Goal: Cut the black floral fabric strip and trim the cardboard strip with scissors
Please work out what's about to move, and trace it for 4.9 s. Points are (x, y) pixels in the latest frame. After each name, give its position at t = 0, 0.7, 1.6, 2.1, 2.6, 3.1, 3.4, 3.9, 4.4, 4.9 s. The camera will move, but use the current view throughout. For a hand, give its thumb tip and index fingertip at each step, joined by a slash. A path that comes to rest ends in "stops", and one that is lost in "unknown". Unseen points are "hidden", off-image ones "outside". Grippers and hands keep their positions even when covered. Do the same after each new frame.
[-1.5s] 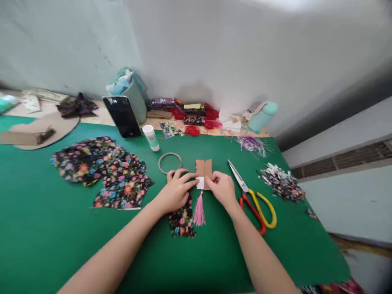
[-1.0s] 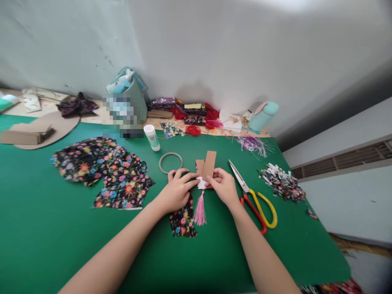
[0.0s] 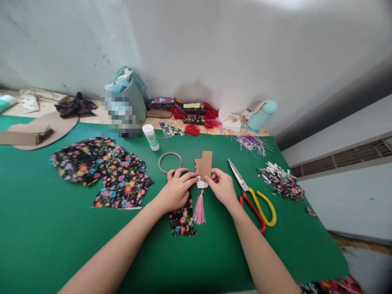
plain brown cardboard strip: (206, 166) (203, 167) (208, 166) (208, 171) (211, 164) (205, 170) (210, 169) (210, 174) (220, 157) (219, 160)
right hand: (206, 177)/(207, 177) (206, 178)/(204, 177) (208, 178)/(207, 177) (207, 182)/(208, 181) (209, 176)/(210, 174) (209, 181)/(205, 179) (211, 180)/(208, 175) (211, 183)/(211, 167) (218, 170)/(219, 160) (202, 165)/(202, 160)

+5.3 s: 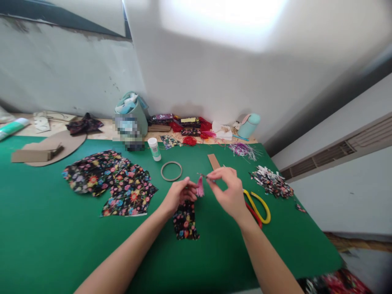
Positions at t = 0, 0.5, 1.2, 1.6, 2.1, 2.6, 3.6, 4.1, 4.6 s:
floral fabric-covered cardboard strip with pink tassel: (200, 181) (199, 197) (198, 198) (201, 200) (200, 200) (201, 204) (201, 203) (201, 204) (192, 196)
scissors with red and yellow handles: (250, 200) (250, 200) (263, 205) (230, 228) (215, 231) (214, 229) (213, 229) (213, 230) (224, 226)
left hand: (190, 179)/(198, 188) (200, 191)/(195, 188) (197, 189)/(191, 186) (198, 191)/(192, 189) (199, 191)/(191, 189) (200, 193)/(193, 192) (199, 194)/(192, 193) (200, 195)/(193, 194) (196, 186)/(191, 184)
right hand: (211, 179)/(210, 181) (221, 208)/(212, 195) (249, 210)/(255, 211) (231, 232)/(216, 238) (216, 244)/(207, 249) (214, 235)/(208, 248) (209, 234)/(208, 250) (208, 236)/(209, 253) (225, 228)/(217, 250)

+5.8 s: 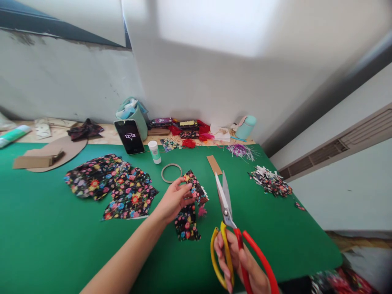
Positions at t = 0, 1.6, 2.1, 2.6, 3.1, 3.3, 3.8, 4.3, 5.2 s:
floral fabric-covered cardboard strip with pink tassel: (195, 188) (191, 182) (191, 182) (191, 183) (191, 182) (190, 182) (193, 184) (201, 196) (203, 192)
scissors with red and yellow handles: (230, 226) (212, 232) (210, 235) (209, 234) (210, 233) (217, 230) (232, 222) (237, 215) (222, 182)
left hand: (195, 185)/(188, 181) (197, 184)/(192, 187) (196, 185)/(192, 189) (195, 185)/(192, 189) (195, 185)/(190, 188) (194, 183)/(188, 186) (194, 185)/(191, 194) (200, 208)/(203, 205) (186, 183)/(186, 176)
right hand: (240, 247)/(219, 247) (209, 238)/(207, 254) (209, 239)/(207, 258) (206, 239)/(206, 259) (211, 238)/(208, 258) (216, 232)/(213, 253) (229, 225)/(226, 245) (231, 224)/(231, 224) (222, 187)/(231, 178)

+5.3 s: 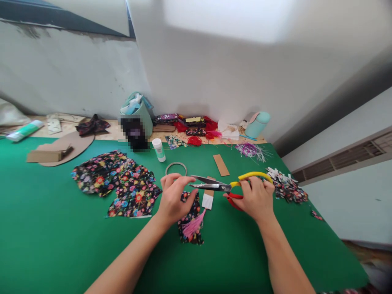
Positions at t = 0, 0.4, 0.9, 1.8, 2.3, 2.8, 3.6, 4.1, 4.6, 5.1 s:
left hand: (193, 187)/(195, 181) (192, 189)/(197, 181) (190, 186)/(195, 179) (189, 184)/(190, 176) (194, 186)/(196, 182) (194, 187)/(197, 182) (195, 191)/(200, 186) (193, 187)/(194, 175) (194, 186)/(194, 180) (197, 189)/(199, 187)

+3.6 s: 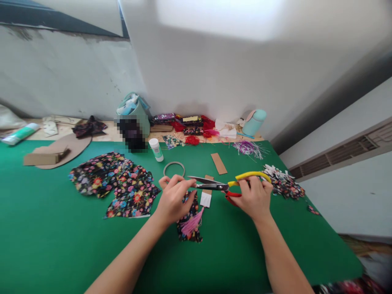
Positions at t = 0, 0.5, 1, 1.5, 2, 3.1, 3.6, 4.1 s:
scissors with red and yellow handles: (226, 187) (226, 188) (225, 189) (224, 189) (224, 189) (224, 189) (239, 179) (241, 177)
left hand: (192, 189)/(197, 184) (191, 186)/(191, 174) (191, 185)/(191, 179) (194, 188)/(196, 186) (195, 190)/(198, 186) (189, 186)/(189, 184) (190, 183)/(178, 179) (196, 186)/(182, 179)
right hand: (229, 186)/(238, 183) (229, 186)/(238, 184) (228, 187)/(237, 184) (227, 187)/(236, 184) (229, 187)/(236, 184) (228, 188)/(235, 184) (233, 181)/(244, 191) (239, 183)/(250, 182)

